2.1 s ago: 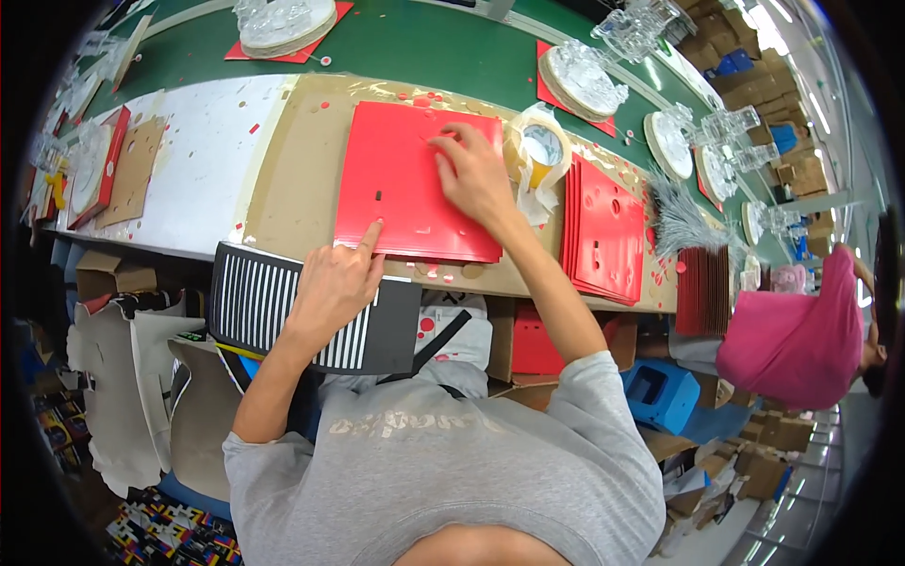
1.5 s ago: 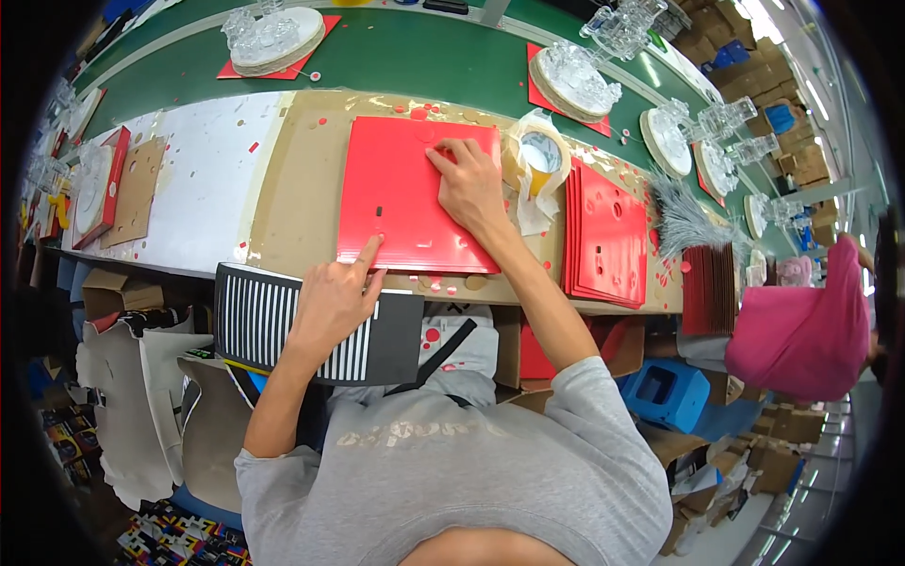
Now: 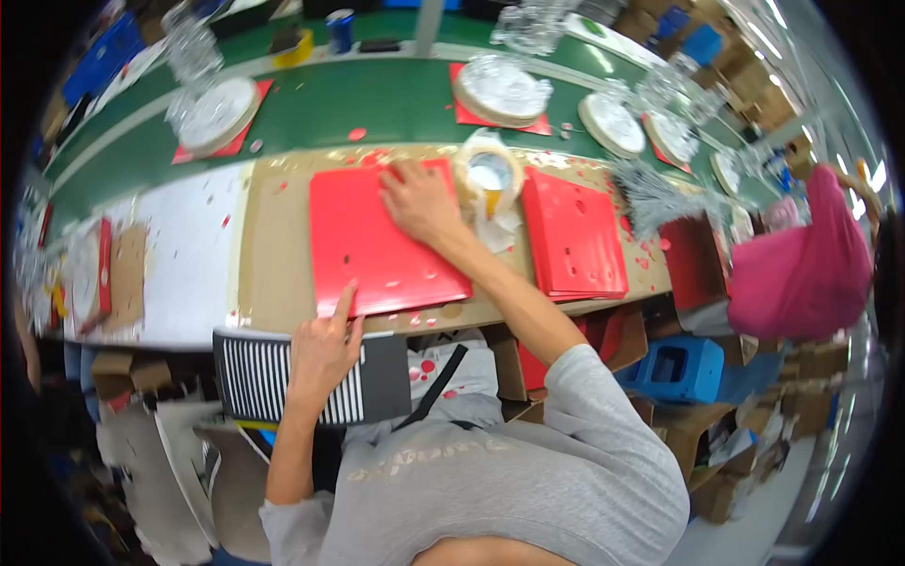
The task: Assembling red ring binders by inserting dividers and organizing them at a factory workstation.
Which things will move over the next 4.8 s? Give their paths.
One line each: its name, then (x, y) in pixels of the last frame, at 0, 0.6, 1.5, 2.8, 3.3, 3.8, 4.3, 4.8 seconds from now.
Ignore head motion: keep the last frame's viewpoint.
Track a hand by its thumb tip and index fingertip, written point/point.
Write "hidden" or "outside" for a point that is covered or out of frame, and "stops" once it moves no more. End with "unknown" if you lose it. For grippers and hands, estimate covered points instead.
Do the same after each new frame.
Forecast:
black sheet of adhesive pads with white stripes: (311, 376) (318, 376) (333, 391) (326, 383) (330, 392) (318, 382) (317, 375) (316, 372)
red punched cardboard sheet: (387, 236) (386, 227) (542, 203) (575, 236) (582, 236) stops
left hand: (358, 322)/(352, 283) (355, 320)/(345, 287) (311, 337)/(308, 304) (361, 325)/(360, 290) (368, 331)/(365, 296) (359, 321)/(352, 291) (352, 321)/(355, 290) (351, 320)/(355, 290)
right hand: (386, 198)/(390, 174) (370, 166)/(384, 151) (535, 114)/(536, 122) (571, 182)/(574, 180) (429, 235)/(413, 227) (408, 261)/(385, 259) (408, 210)/(390, 190) (404, 215)/(384, 193)

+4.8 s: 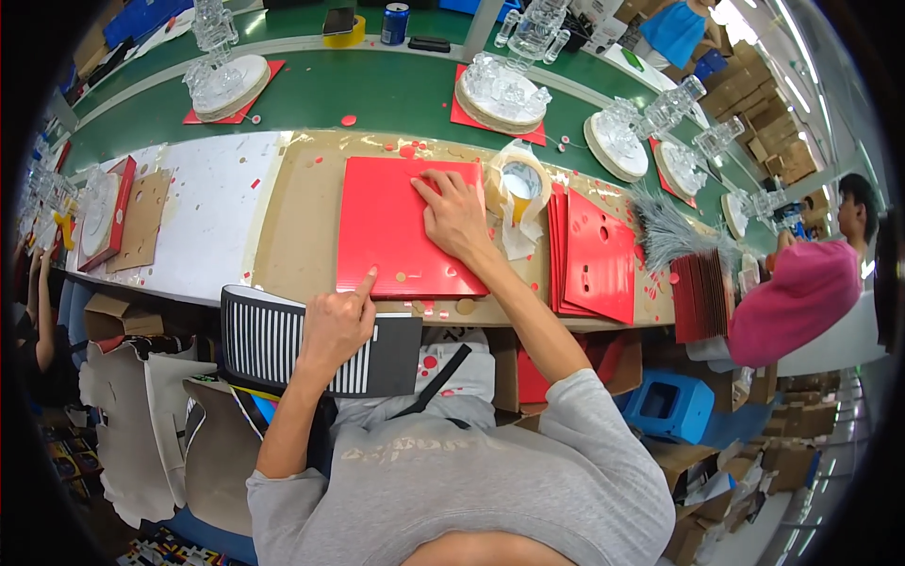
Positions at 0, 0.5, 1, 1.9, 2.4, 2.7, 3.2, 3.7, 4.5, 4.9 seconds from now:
black sheet of adhesive pads with white stripes: (320, 345) (317, 346) (319, 344) (321, 341) (323, 343) (325, 344) (328, 339) (334, 333) (315, 350) (315, 345)
left hand: (364, 300)/(373, 271) (364, 303)/(374, 272) (364, 304)/(373, 272) (368, 301)/(375, 271) (366, 298)/(374, 270) (344, 272)/(343, 245) (361, 259)/(362, 235) (356, 249)/(359, 227) (367, 299)/(372, 277) (366, 301)/(374, 278)
right hand: (432, 207)/(417, 182) (424, 191)/(425, 169) (423, 197)/(415, 175) (420, 190)/(429, 153) (424, 186)/(416, 176) (388, 283)/(377, 266) (388, 318)/(381, 306) (387, 314)/(385, 306) (387, 236)/(388, 229) (377, 243)/(383, 239)

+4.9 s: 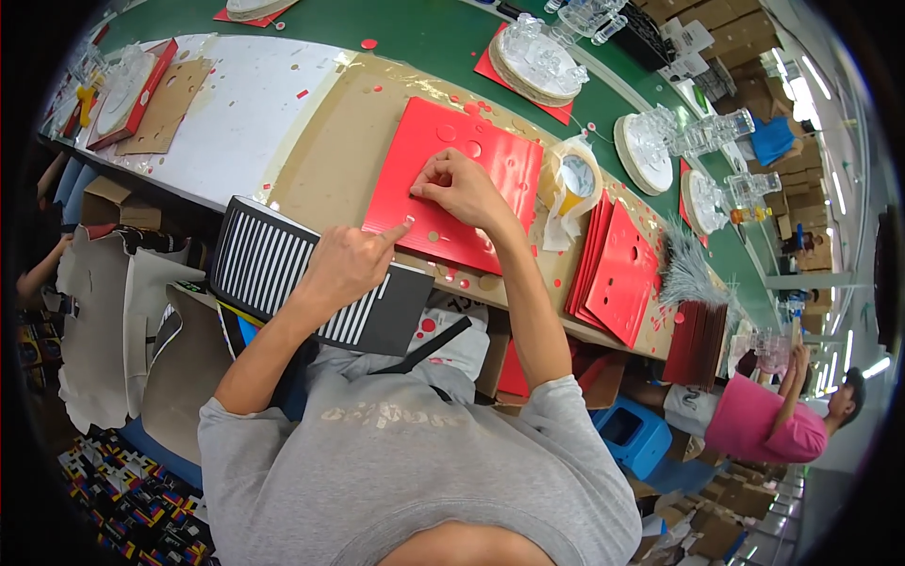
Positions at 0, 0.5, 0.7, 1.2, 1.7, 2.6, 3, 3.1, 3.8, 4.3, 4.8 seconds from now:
black sheet of adhesive pads with white stripes: (321, 279) (320, 279) (321, 280) (325, 281) (348, 311) (341, 297) (343, 296) (349, 293) (371, 275) (371, 293) (344, 299)
red punched cardboard sheet: (454, 183) (454, 183) (454, 183) (459, 182) (546, 210) (614, 269) (609, 267) (613, 272) (624, 272) stops
small black adhesive pad: (412, 194) (410, 192) (410, 192) (411, 192) (499, 218) (595, 271) (594, 271) (598, 275) (612, 280) stops
left hand: (389, 247)/(404, 225) (386, 244)/(405, 222) (385, 246)/(402, 224) (400, 249)/(404, 220) (395, 275)/(419, 253) (387, 253)/(398, 240) (394, 250)/(403, 238) (399, 248)/(406, 236) (420, 204)/(431, 183) (428, 224)/(439, 201) (409, 235)/(415, 214)
right hand: (416, 191)/(423, 188) (452, 161)/(461, 143) (495, 140)/(500, 128) (496, 125)/(504, 117) (583, 126)/(588, 116) (634, 220)/(632, 222) (626, 222)/(630, 219) (632, 224)/(640, 218) (421, 303)/(425, 279) (422, 309)/(427, 294) (453, 274)/(457, 262)

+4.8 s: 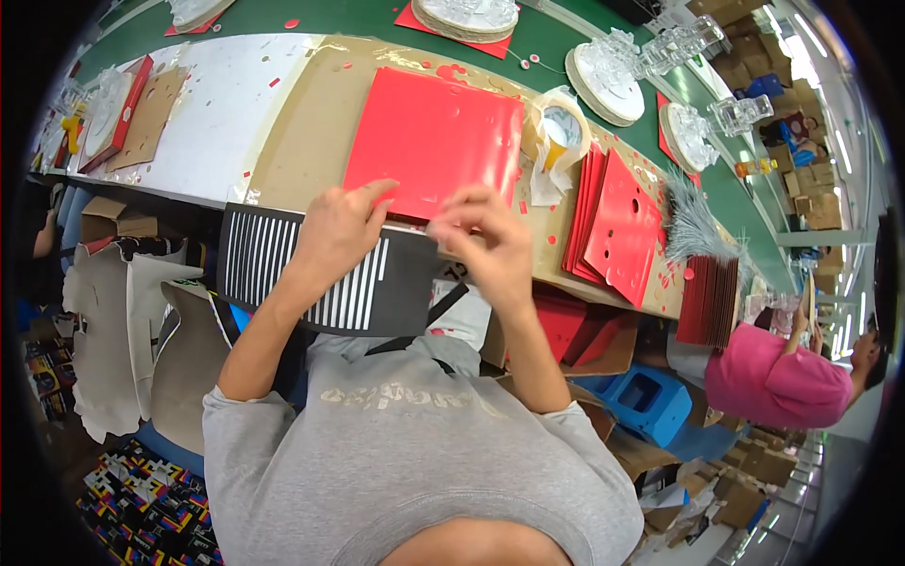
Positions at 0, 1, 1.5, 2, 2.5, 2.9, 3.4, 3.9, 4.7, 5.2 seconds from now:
black sheet of adhesive pads with white stripes: (327, 273) (317, 273) (306, 263) (309, 249) stops
small black adhesive pad: (430, 231) (389, 160) stops
left hand: (387, 200)/(391, 179) (385, 218)/(386, 186) (380, 218)/(387, 184) (382, 215)/(382, 192) (383, 219)/(386, 190) (382, 222)/(384, 194) (381, 221)/(385, 192) (382, 218)/(385, 190) (392, 217)/(387, 188) (393, 216)/(389, 190)
right hand: (430, 233)/(433, 221) (395, 158)/(399, 151) (394, 155)/(400, 133) (466, 133)/(455, 109) (470, 133)/(459, 89) (463, 131)/(459, 89) (468, 116)/(457, 90) (466, 97)/(471, 79) (464, 92)/(463, 80) (466, 86)/(466, 71)

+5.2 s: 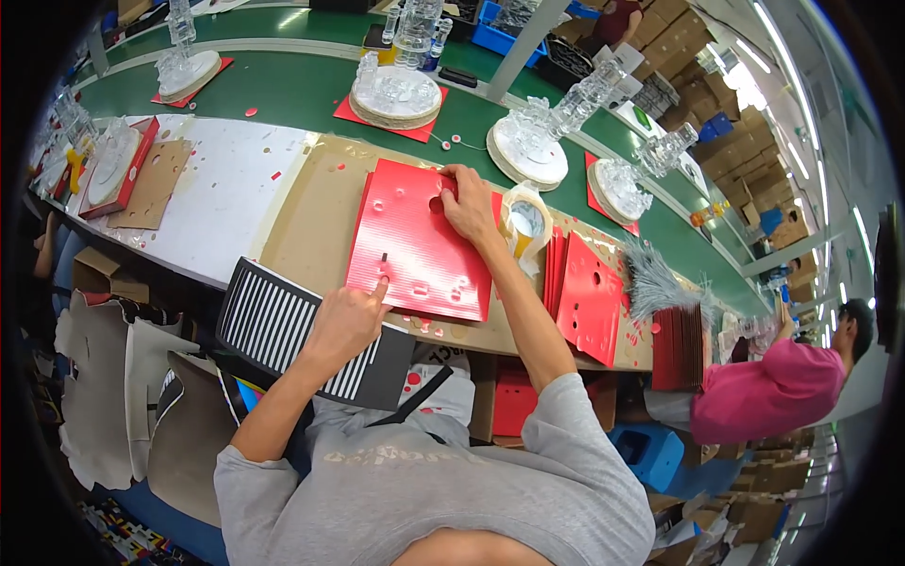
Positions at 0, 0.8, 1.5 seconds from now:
black sheet of adhesive pads with white stripes: (314, 337) (325, 375) (330, 357)
red punched cardboard sheet: (423, 239) (530, 238) (576, 297)
small black adhesive pad: (385, 256) (504, 260) (566, 302)
left hand: (385, 308)/(381, 284) (353, 322)/(369, 295) (371, 301)/(379, 284)
right hand: (443, 188)/(442, 174) (543, 154)/(548, 176) (577, 241)/(583, 243)

